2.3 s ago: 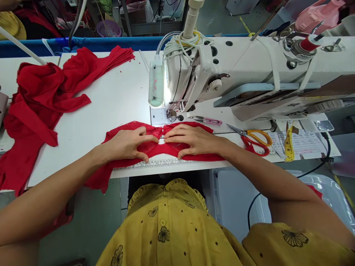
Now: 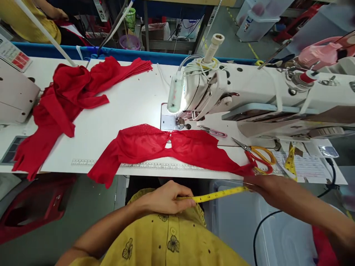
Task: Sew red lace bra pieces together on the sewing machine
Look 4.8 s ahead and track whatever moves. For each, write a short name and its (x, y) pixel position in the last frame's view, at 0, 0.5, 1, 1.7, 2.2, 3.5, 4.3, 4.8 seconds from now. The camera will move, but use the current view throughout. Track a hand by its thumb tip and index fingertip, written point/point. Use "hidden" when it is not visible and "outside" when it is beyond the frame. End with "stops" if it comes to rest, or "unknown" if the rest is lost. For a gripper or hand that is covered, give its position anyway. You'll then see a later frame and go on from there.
yellow and white measuring tape: (217, 194) (190, 196) (181, 189) (174, 166) (179, 152) (178, 154) (176, 151) (177, 150)
left hand: (197, 205)/(195, 208) (177, 199)/(173, 207) (175, 190)/(172, 197) (163, 166)/(168, 155) (165, 166)/(165, 153) (164, 166)/(166, 154) (164, 165)/(167, 152) (164, 163)/(168, 151)
right hand: (242, 182)/(244, 188) (199, 199)/(191, 192) (186, 189)/(184, 192) (182, 163)/(179, 166) (178, 150)/(183, 155) (179, 152)/(174, 150) (180, 151)/(175, 152) (180, 150)/(176, 148)

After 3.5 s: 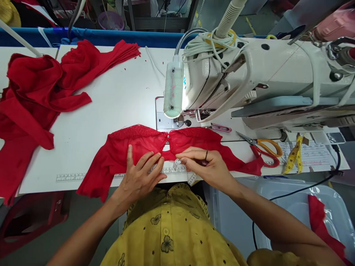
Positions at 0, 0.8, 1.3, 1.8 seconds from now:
yellow and white measuring tape: (180, 163) (177, 155) stops
right hand: (182, 160)/(175, 158) (181, 155)/(176, 157) (182, 154)/(177, 152) (182, 152)/(181, 153)

